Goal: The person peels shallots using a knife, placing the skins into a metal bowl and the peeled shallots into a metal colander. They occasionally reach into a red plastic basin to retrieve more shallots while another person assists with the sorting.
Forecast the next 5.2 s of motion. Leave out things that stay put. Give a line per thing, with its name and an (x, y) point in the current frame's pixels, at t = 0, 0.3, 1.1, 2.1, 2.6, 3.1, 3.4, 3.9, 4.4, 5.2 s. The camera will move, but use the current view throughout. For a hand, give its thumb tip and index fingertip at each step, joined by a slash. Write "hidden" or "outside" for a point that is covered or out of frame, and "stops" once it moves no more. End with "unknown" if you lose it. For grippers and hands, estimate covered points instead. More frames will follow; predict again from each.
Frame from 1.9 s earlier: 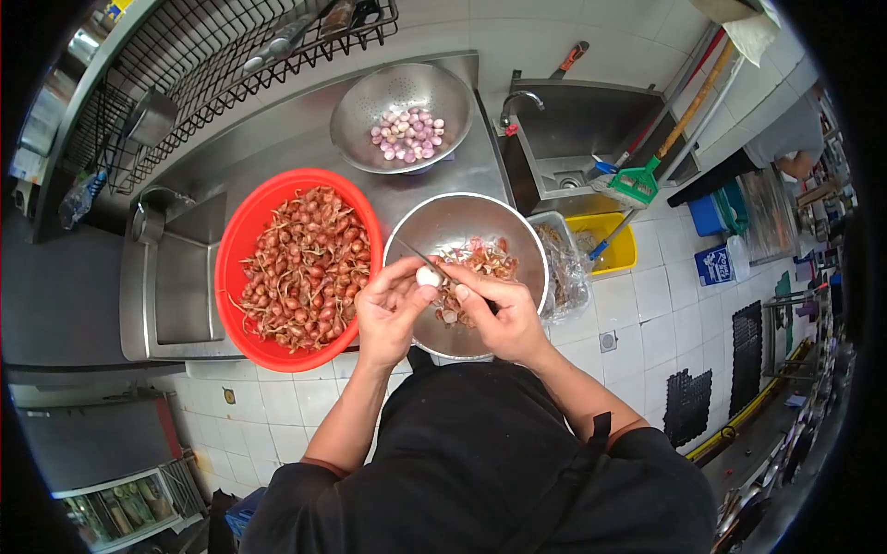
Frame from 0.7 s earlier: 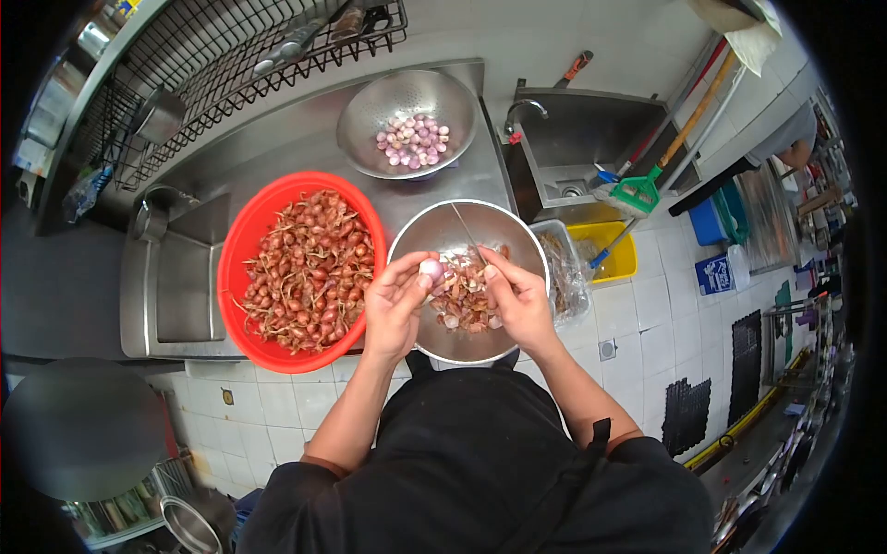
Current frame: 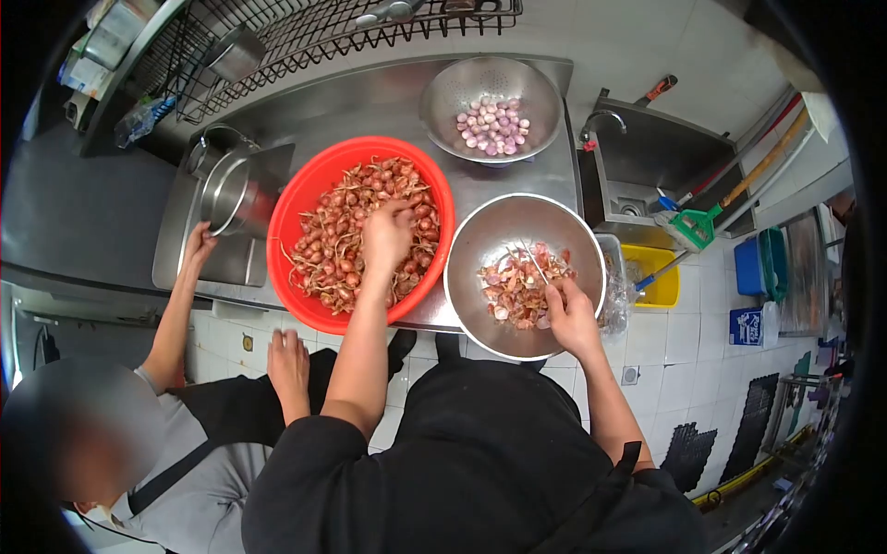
black-handled paring knife: (543, 276) (527, 280) (513, 276) (516, 266) (526, 261) (545, 252) (528, 261) (551, 259) (524, 279) (526, 259)
small shallot: hidden hidden (506, 259) (518, 273) (517, 275) (486, 276) (508, 277) (504, 268) (506, 276) (497, 267)
left hand: (406, 214)/(405, 201) (368, 233)/(370, 224) (498, 263)/(494, 238) (503, 273)/(506, 256) (510, 271)/(521, 255) (485, 262)/(491, 247) (521, 268)/(521, 262) (499, 266)/(508, 250) (511, 276)/(509, 260) (497, 273)/(493, 248)
right hand: (550, 285)/(549, 289) (532, 288)/(529, 286) (526, 299)/(526, 259) (529, 289)/(534, 259) (541, 278)/(526, 259) (554, 268)/(541, 251) (541, 275)/(527, 257) (563, 270)/(560, 256) (532, 290)/(534, 256) (542, 285)/(541, 261)

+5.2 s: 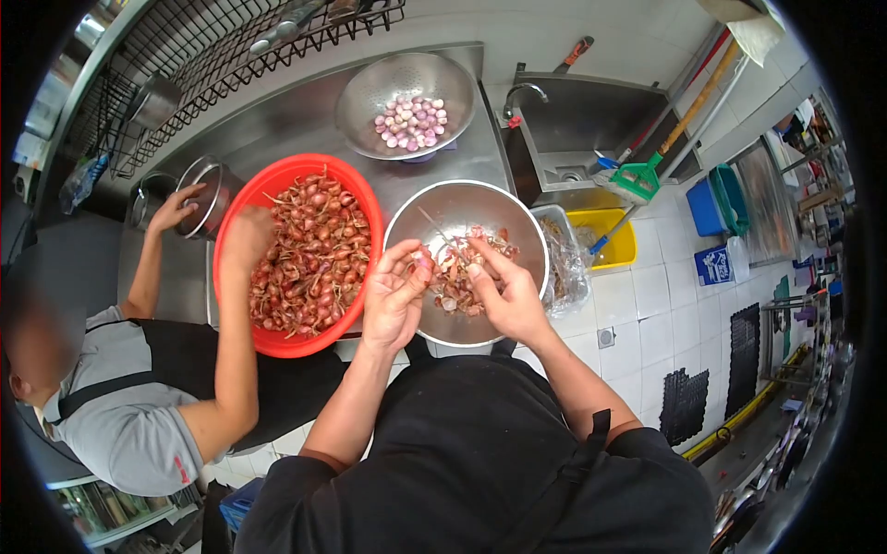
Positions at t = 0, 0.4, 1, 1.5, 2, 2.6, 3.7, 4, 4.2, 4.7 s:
black-handled paring knife: (452, 245) (437, 271) (439, 253) (436, 251) (437, 263) (439, 252) (468, 242) (483, 247) (483, 248) (458, 236)
small shallot: (421, 259) (429, 265) (428, 259) (426, 257) (425, 253) (425, 257) (424, 256) (415, 187) hidden hidden
left hand: (422, 265)/(415, 242) (432, 275)/(419, 254) (422, 265)/(420, 242) (417, 260)/(417, 243) (413, 257)/(417, 235) (416, 256)/(425, 237) (408, 253)/(422, 235) (401, 178)/(414, 179) (401, 141)/(407, 136) (421, 248)/(416, 233)
right hand: (473, 268)/(469, 244) (453, 283)/(440, 254) (459, 277)/(445, 253) (455, 271)/(443, 248) (453, 271)/(438, 245) (456, 272)/(442, 251) (481, 257)/(466, 238) (492, 256)/(490, 281) (496, 259)/(493, 279) (483, 264)/(477, 241)

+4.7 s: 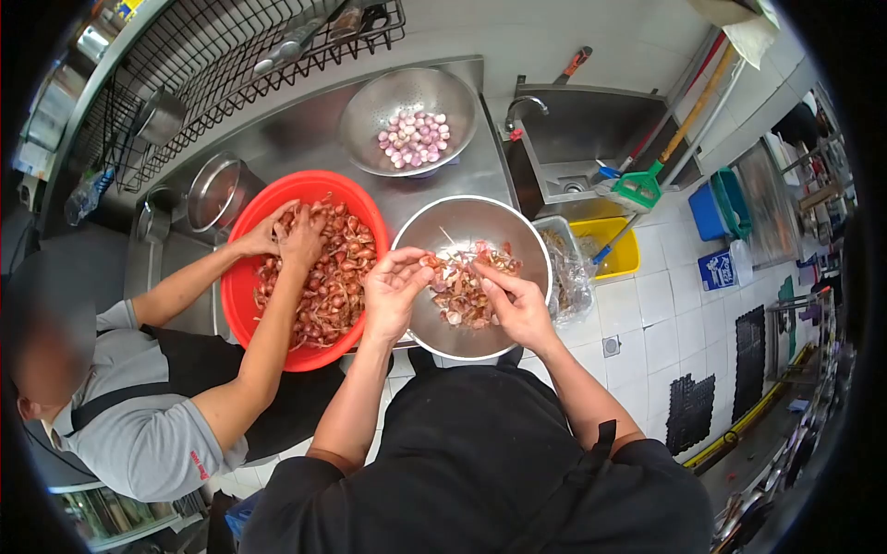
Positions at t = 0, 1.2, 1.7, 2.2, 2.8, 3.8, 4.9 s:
black-handled paring knife: (462, 252) (458, 268) (469, 251) (439, 268) (439, 272) (476, 242) (461, 258)
right hand: (487, 279)/(480, 256) (475, 270)/(454, 279) (482, 264)/(477, 253) (456, 288)/(446, 258) (454, 286)/(442, 262) (484, 259)/(476, 242) (474, 275)/(471, 278)

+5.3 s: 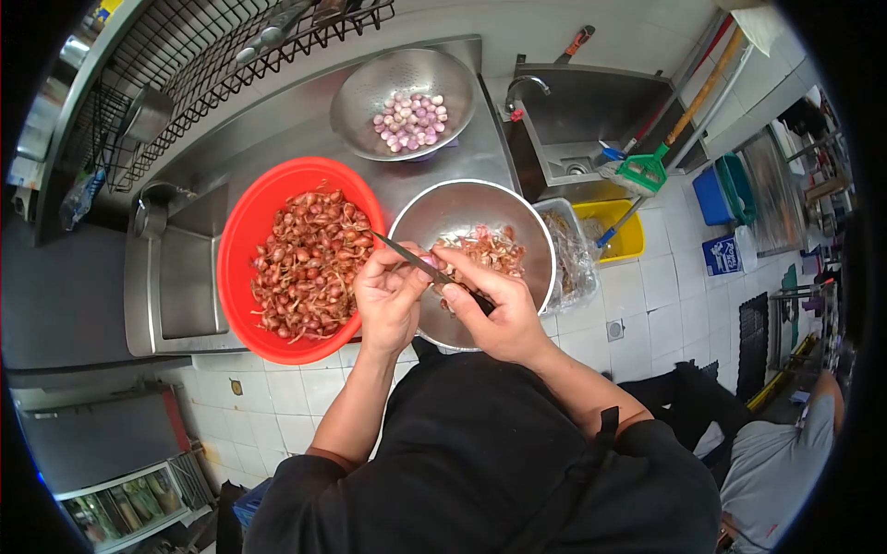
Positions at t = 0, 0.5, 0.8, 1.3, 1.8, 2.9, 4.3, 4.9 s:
black-handled paring knife: (434, 273) (435, 276) (435, 274) (433, 279) (433, 284) (439, 272) (474, 229) (484, 256)
small shallot: (427, 262) (423, 265) (424, 275) (424, 277) (422, 268) (424, 262) (421, 218) hidden
left hand: (423, 265)/(413, 246) (418, 269)/(406, 254) (426, 279)/(414, 266) (425, 278)/(409, 268) (417, 277)/(407, 251) (423, 265)/(412, 239) (417, 223)/(407, 205) (428, 255)/(425, 251)
right hand: (450, 290)/(442, 251) (457, 290)/(442, 255) (455, 292)/(443, 262) (457, 299)/(441, 268) (461, 294)/(447, 254) (457, 291)/(440, 251) (490, 245)/(475, 230) (486, 266)/(490, 252)

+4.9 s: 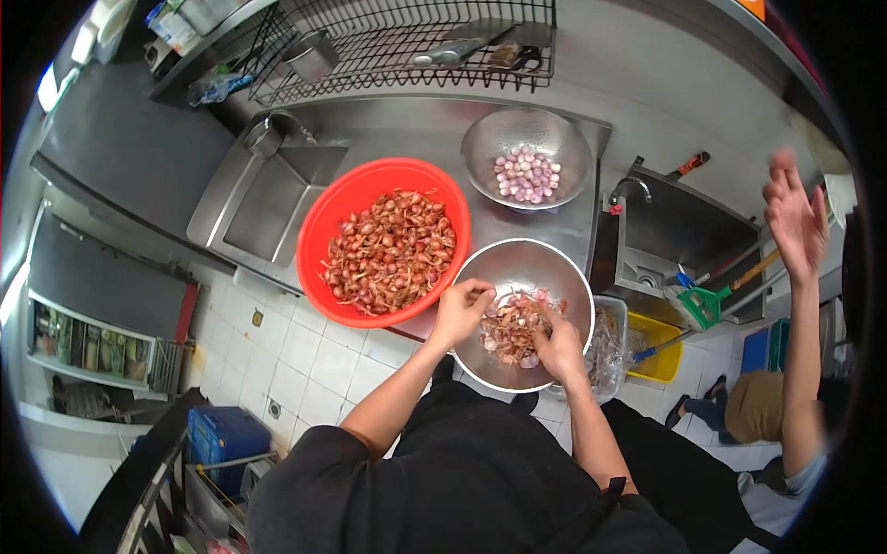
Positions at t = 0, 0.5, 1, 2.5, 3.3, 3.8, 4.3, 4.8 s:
black-handled paring knife: (535, 313) (514, 306) (514, 310) (539, 303) (487, 294) (508, 285) (503, 299) (499, 290)
left hand: (491, 290)/(491, 286) (387, 236)/(381, 231) (408, 232)/(414, 229) (466, 274)/(481, 264) (480, 285)/(485, 270) (467, 275)/(485, 261) (479, 286)/(485, 263) (463, 268)/(481, 255)
right hand: (533, 321)/(541, 312) (508, 317)/(520, 312) (506, 332)/(511, 318) (541, 310)/(542, 298) (488, 310)/(498, 278) (510, 299)/(505, 286) (497, 312)/(510, 284) (507, 304)/(510, 281)

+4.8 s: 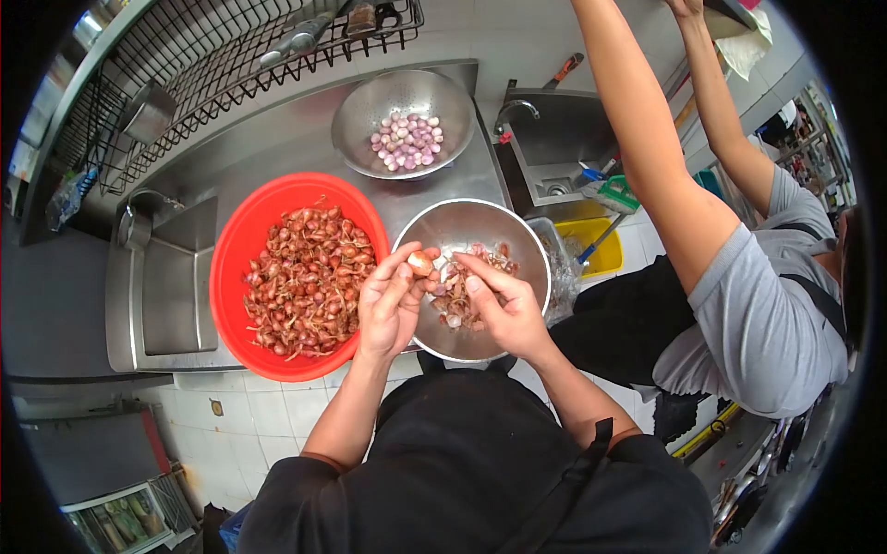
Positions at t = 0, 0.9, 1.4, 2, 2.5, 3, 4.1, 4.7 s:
black-handled paring knife: (453, 271) (438, 259) (430, 279) (476, 280) (503, 288) (444, 289) (447, 297) (450, 297)
small shallot: (420, 263) (427, 268) (416, 264) (457, 269) (482, 283) (430, 283) stops
left hand: (405, 266)/(416, 242) (422, 273)/(425, 244) (412, 270)/(412, 241) (455, 278)/(452, 250) (478, 290)/(473, 264) (426, 288)/(423, 262) (438, 294)/(431, 260) (436, 296)/(431, 270)
right hand: (469, 281)/(458, 255) (460, 281)/(448, 256) (445, 292)/(435, 261) (494, 293)/(482, 266) (521, 300)/(509, 272) (465, 301)/(450, 274) (461, 309)/(453, 280) (468, 308)/(455, 279)

